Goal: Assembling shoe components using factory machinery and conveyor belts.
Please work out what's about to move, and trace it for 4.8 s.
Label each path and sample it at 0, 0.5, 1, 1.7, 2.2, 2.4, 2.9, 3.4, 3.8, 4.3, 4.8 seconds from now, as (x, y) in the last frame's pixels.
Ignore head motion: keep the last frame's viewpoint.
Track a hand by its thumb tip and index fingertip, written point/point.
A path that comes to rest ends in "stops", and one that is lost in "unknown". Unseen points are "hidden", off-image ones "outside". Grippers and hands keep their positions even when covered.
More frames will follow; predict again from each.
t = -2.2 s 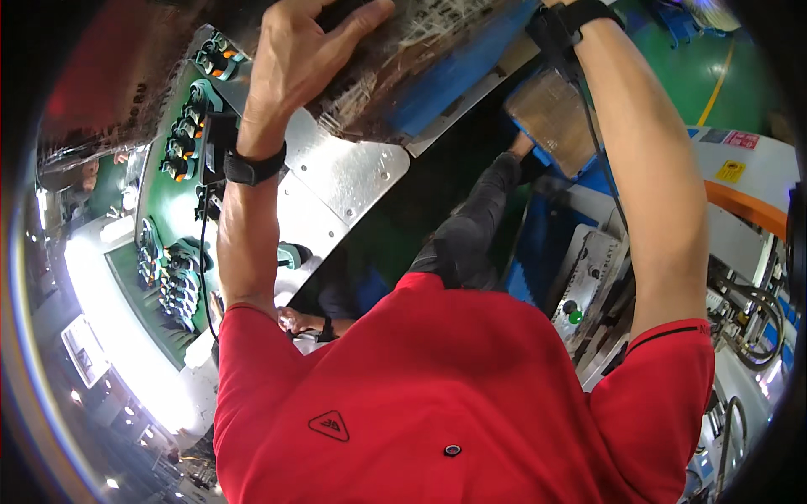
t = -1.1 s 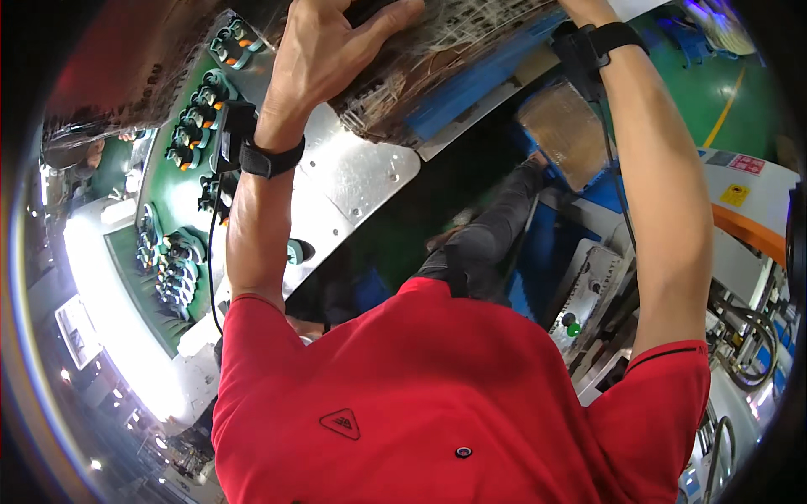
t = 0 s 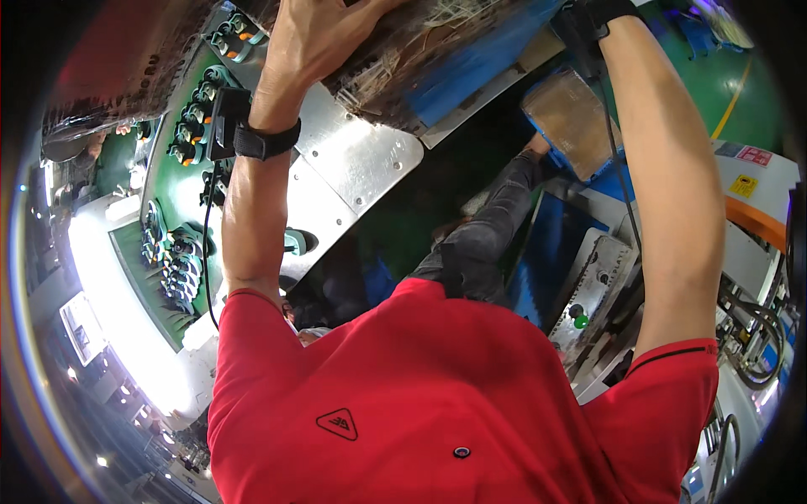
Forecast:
black sneaker with yellow-blue flames: hidden hidden hidden hidden hidden hidden hidden hidden (646, 414) (587, 461) (604, 471)
black and teal sneaker: hidden hidden hidden hidden hidden hidden hidden (671, 390) (671, 390) (667, 405) (663, 373)

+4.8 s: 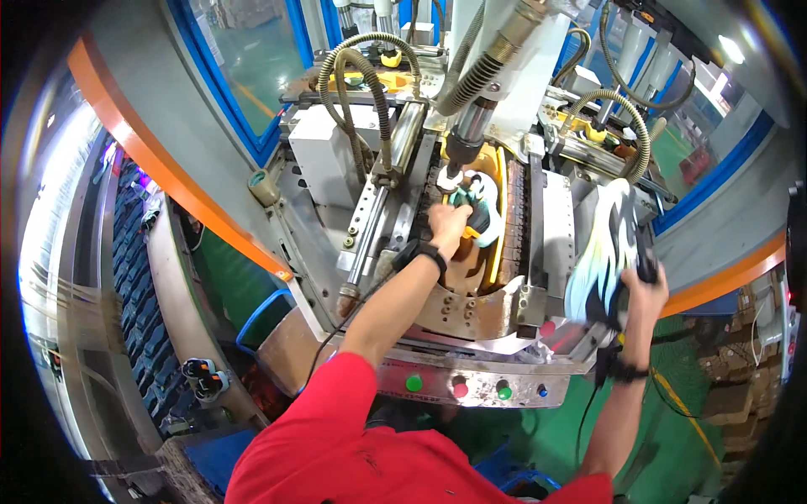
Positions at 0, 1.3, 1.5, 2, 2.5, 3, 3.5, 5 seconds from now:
black sneaker with yellow-blue flames: (608, 256) (483, 213) (483, 213) (483, 213) hidden hidden hidden hidden
black and teal sneaker: (477, 208) (325, 410) (326, 417) (323, 457) outside outside outside hidden
left hand: (469, 208)/(465, 213) (309, 447)/(314, 435) (313, 452)/(316, 441) (330, 483)/(330, 474) outside outside outside (415, 361)/(419, 336)
right hand: (628, 272)/(640, 255) (393, 363)/(386, 349) (392, 366)/(384, 352) outside unknown

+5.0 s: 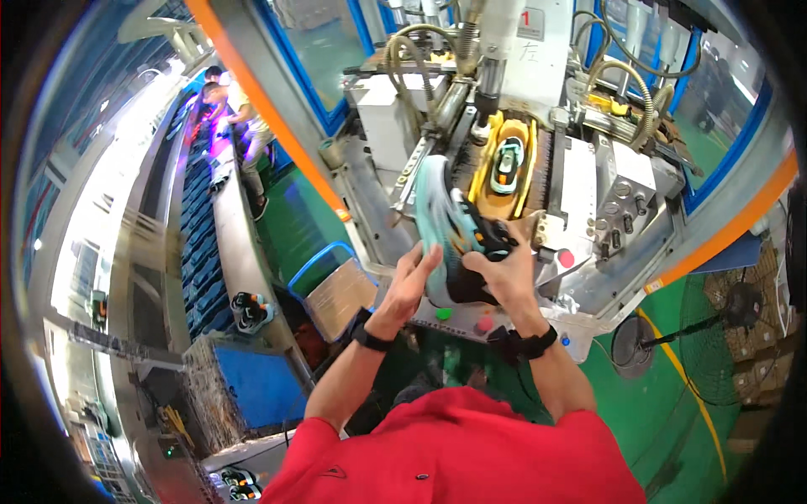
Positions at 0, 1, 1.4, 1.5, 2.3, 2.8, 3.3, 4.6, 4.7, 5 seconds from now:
black and teal sneaker: (459, 233) (530, 156) (503, 172) (505, 173) (491, 178) hidden hidden hidden hidden hidden
black and teal sneaker: (507, 164) (468, 180) (349, 238) (350, 255) (360, 373) (332, 476) outside stops
pair of black and teal sneakers: (246, 487) (246, 487) (246, 487) (246, 487) (246, 487) (246, 487) (246, 487) outside outside outside
left hand: (435, 245)/(442, 236) (447, 214)/(450, 219) (341, 299)/(339, 290) (345, 314)/(341, 305) (376, 412)/(368, 406) (344, 478)/(350, 474) outside (273, 501)/outside (276, 503)/outside (268, 501)/outside
right hand: (468, 258)/(483, 223) (540, 146)/(556, 147) (512, 158)/(525, 149) (508, 164)/(525, 147) (400, 288)/(394, 282) outside (168, 449)/(159, 444) (182, 330)/(178, 319) (134, 360)/(127, 356) unknown

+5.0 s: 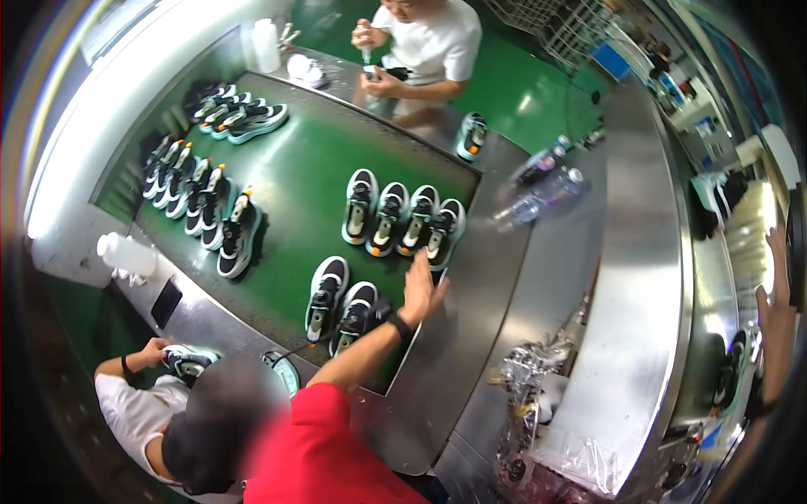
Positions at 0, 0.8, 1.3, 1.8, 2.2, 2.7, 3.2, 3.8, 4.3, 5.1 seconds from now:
black and teal sneaker: (719, 197) (740, 264) hidden outside hidden hidden outside hidden hidden hidden
black and teal sneaker: hidden hidden hidden hidden outside hidden outside outside (389, 490) (451, 233)
left hand: (437, 280)/(418, 250) (456, 450)/(457, 434) outside outside outside outside outside outside (378, 446)/(378, 443) (443, 254)/(434, 239)
right hand: (767, 283)/(769, 237) (743, 287)/(757, 244) unknown

